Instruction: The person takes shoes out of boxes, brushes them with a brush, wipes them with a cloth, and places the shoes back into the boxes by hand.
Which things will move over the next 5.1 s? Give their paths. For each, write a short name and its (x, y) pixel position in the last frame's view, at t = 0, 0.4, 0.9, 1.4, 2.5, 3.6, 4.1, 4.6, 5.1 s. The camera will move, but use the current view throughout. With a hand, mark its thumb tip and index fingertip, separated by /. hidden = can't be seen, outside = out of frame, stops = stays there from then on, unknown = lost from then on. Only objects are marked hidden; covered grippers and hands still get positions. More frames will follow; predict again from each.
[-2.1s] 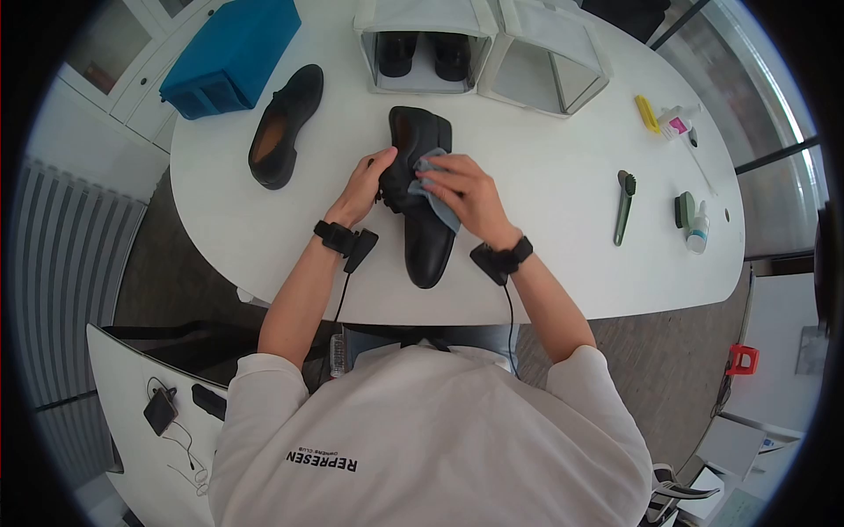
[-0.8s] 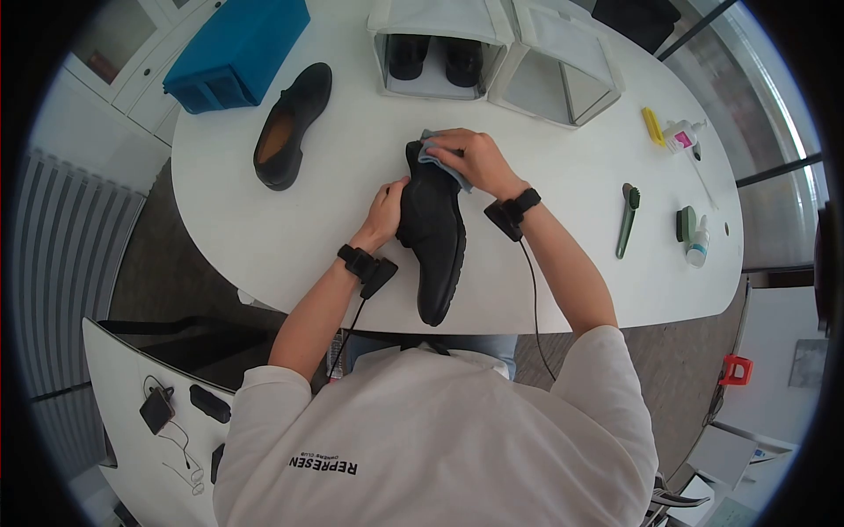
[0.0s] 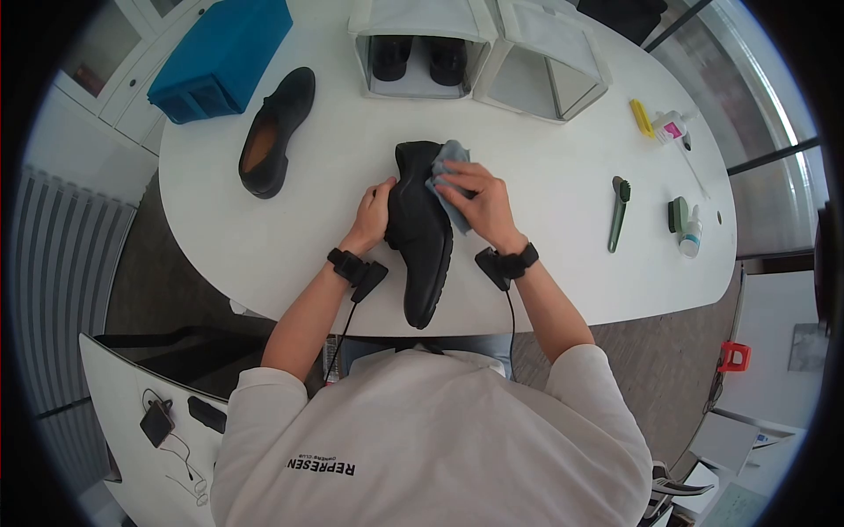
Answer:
black leather lace-up shoe: (421, 231) (420, 233) (422, 230) (420, 232) (420, 232) (416, 235) (422, 211) (417, 268) (417, 236)
blue-grey cleaning cloth: (448, 182) (408, 173) (446, 148) (454, 176) (452, 149) (466, 182) (400, 245) (407, 228) (445, 152)
right hand: (443, 190)/(443, 174) (403, 168)/(396, 157) (438, 132)/(434, 138) (455, 168)/(455, 158) (452, 136)/(443, 146) (468, 180)/(469, 169) (408, 292)/(401, 280) (418, 259)/(417, 250) (439, 150)/(440, 142)

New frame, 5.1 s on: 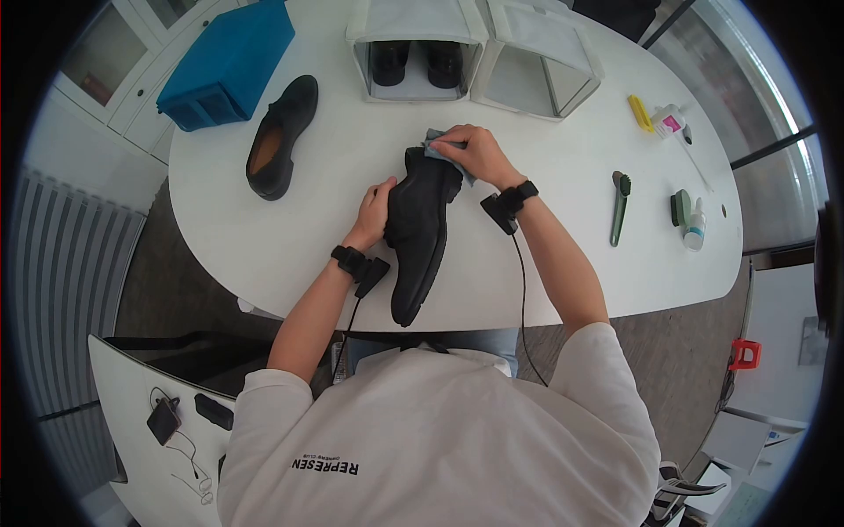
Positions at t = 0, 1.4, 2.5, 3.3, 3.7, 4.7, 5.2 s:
right hand: (436, 148)/(438, 141) (386, 341)/(397, 336) (436, 144)/(436, 138) (444, 138)/(445, 146) (447, 138)/(447, 148) (446, 138)/(454, 139) (446, 153)/(456, 157)

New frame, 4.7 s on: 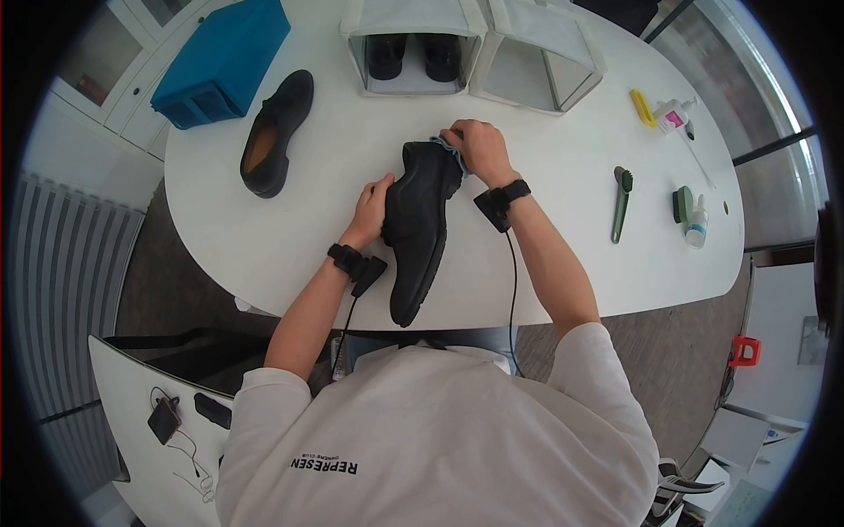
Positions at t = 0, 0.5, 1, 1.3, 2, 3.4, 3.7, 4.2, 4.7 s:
black leather lace-up shoe: (417, 229) (412, 233) (412, 232) (413, 229) (475, 152) (385, 150) (363, 133) (427, 188) (381, 152)
blue-grey cleaning cloth: (450, 150) (443, 159) (440, 168) (442, 175) (524, 129) (433, 211) (420, 173) (453, 138) (426, 196)
left hand: (386, 172)/(390, 183) (390, 179)/(390, 184) (390, 180)/(389, 180) (405, 144)/(419, 169) (471, 159)/(475, 123) (342, 139)/(405, 140) (328, 127)/(386, 122) (380, 150)/(414, 157) (336, 127)/(398, 132)
right hand: (443, 133)/(452, 134) (444, 148)/(454, 152) (443, 167)/(454, 168) (444, 167)/(453, 167) (528, 122)/(545, 104) (422, 236)/(430, 206) (397, 179)/(404, 149) (430, 139)/(426, 134) (415, 191)/(428, 167)

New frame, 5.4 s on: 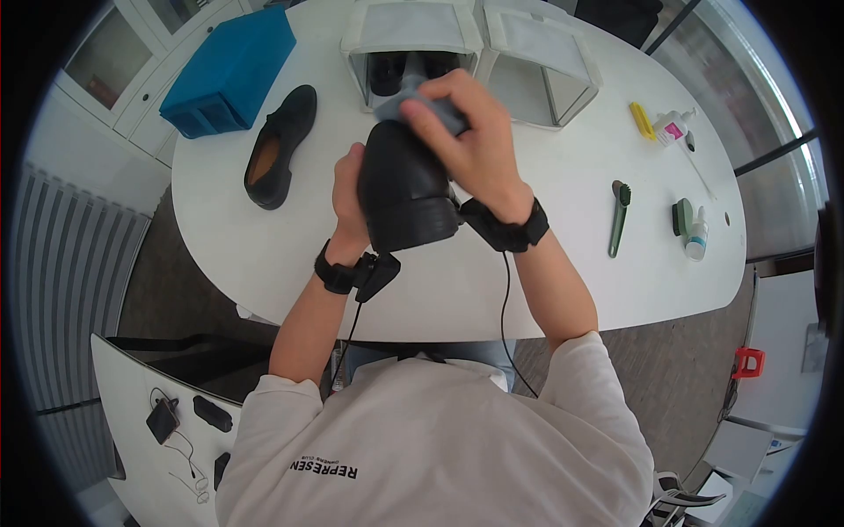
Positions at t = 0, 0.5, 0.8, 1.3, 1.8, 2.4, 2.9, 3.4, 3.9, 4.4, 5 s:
black leather lace-up shoe: (404, 182) (379, 213) (365, 198) (350, 191) (367, 196) (334, 190) (379, 230) (378, 245) (368, 237) (333, 237) (353, 248)
blue-grey cleaning cloth: (422, 108) (415, 179) (398, 225) (413, 198) (446, 206) (368, 207) (438, 224) (420, 264) (436, 228) (388, 213) (435, 205)
left hand: (345, 147)/(398, 147) (326, 167)/(386, 168) (314, 163)/(382, 165) (306, 186)/(304, 168) (317, 189)/(320, 165) (299, 189)/(336, 169) (313, 185)/(363, 182) (344, 219)/(385, 215) (338, 237)/(328, 207) (264, 229)/(284, 207) (289, 237)/(288, 249)
right hand: (411, 110)/(424, 97) (417, 191)/(420, 185) (395, 244)/(407, 229) (408, 209)/(413, 202) (444, 209)/(446, 213) (362, 236)/(367, 209) (432, 203)/(428, 206) (416, 256)/(427, 238) (433, 211)/(435, 207) (386, 204)/(395, 190) (429, 184)/(433, 186)

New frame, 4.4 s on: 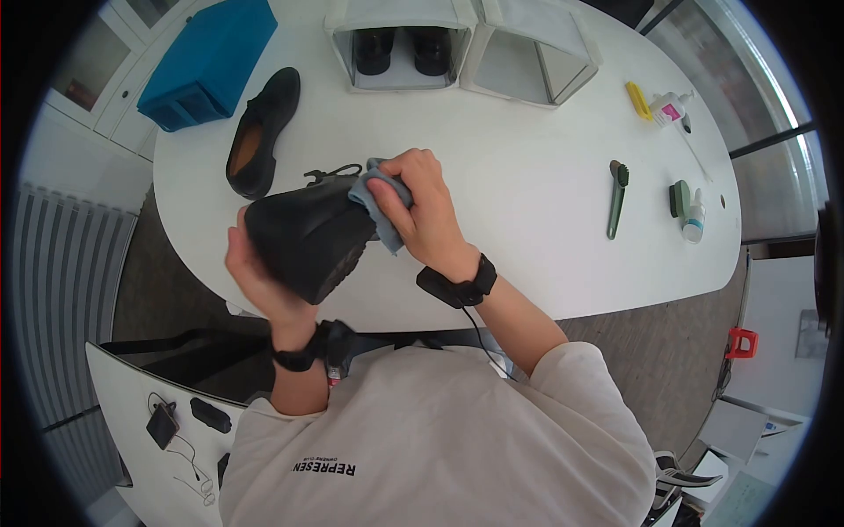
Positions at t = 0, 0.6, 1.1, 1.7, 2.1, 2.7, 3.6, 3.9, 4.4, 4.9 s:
black leather lace-up shoe: (320, 231) (343, 238) (351, 264) (393, 257) (373, 255) (383, 238) (385, 223) (383, 220) (370, 210) (375, 177)
blue-grey cleaning cloth: (378, 200) (427, 188) (388, 228) (434, 201) (422, 236) (421, 179) (458, 181) (451, 181) (421, 170) (438, 187)
left hand: (244, 227)/(265, 201) (272, 234)/(272, 245) (305, 271)/(294, 266) (359, 307)/(336, 292) (336, 301)/(324, 285) (352, 291)/(331, 268) (333, 290)/(321, 225) (324, 280)/(318, 218) (309, 248)/(295, 207) (366, 205)/(352, 169)
right hand: (376, 190)/(386, 175) (421, 166)/(425, 168) (385, 227)/(386, 211) (427, 191)/(431, 180) (415, 224)/(420, 214) (417, 173)/(415, 161) (462, 162)/(465, 158) (460, 165)/(460, 157) (426, 163)/(421, 154) (442, 177)/(442, 167)

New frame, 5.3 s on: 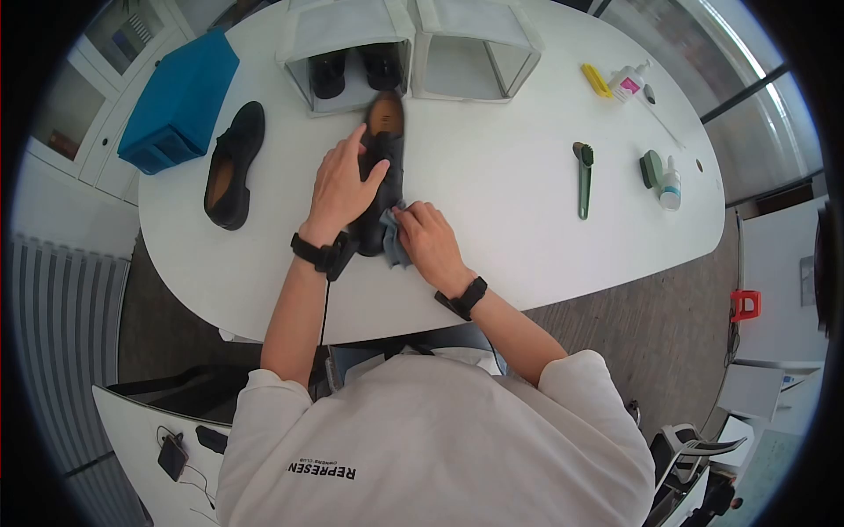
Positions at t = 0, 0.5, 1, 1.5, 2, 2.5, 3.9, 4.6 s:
black leather lace-up shoe: (382, 171) (381, 169) (379, 167) (371, 165) (362, 179) (355, 173) (400, 210) (396, 196)
blue-grey cleaning cloth: (394, 237) (382, 232) (350, 211) (349, 229) (369, 170) (345, 147) (404, 204) (390, 271)
left hand: (381, 163)/(360, 127) (383, 165)/(395, 126) (392, 161)/(389, 132) (377, 153)/(369, 130) (360, 144)/(352, 129) (341, 138)/(340, 129) (378, 180)/(365, 172) (368, 188)/(367, 179)
right hand: (407, 226)/(400, 216) (392, 228)/(386, 216) (321, 224)/(316, 220) (369, 241)/(353, 234) (387, 181)/(373, 170) (353, 158)/(347, 146) (410, 203)/(408, 188) (394, 289)/(384, 279)

